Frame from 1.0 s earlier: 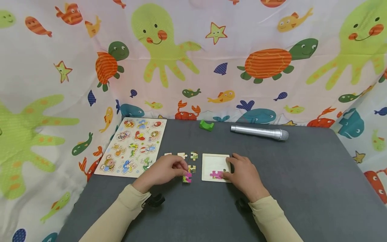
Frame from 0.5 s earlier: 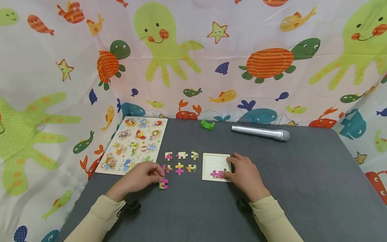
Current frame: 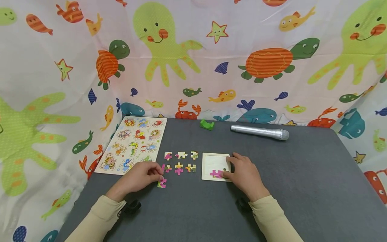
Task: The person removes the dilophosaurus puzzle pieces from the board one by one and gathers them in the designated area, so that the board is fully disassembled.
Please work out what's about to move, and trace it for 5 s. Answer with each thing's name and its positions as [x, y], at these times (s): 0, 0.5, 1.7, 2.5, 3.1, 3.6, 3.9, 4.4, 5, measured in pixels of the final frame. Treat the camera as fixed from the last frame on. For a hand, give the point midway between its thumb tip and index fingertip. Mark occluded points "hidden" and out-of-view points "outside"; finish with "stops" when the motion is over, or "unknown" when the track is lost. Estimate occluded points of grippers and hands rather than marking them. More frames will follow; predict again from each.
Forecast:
mostly pink puzzle piece: [216, 174] [216, 174] [219, 174] [219, 173] [219, 174] [209, 171] [187, 177] [178, 182] [178, 183]
left hand: [165, 176] [192, 172] [217, 174] [218, 172] [217, 170] [208, 167] [188, 172] [178, 177] [178, 178]

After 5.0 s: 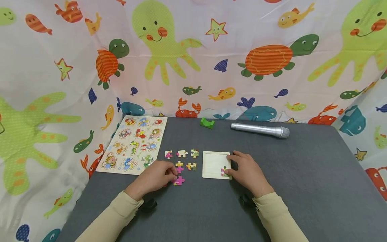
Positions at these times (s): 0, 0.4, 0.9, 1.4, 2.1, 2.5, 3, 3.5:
green puzzle piece with pink tab: [225, 172] [225, 172] [225, 172] [225, 172] [226, 171] [226, 171] [226, 172] [208, 170]
left hand: [179, 177] [197, 172] [226, 170] [226, 170] [226, 170] [226, 165] [227, 165] [210, 163]

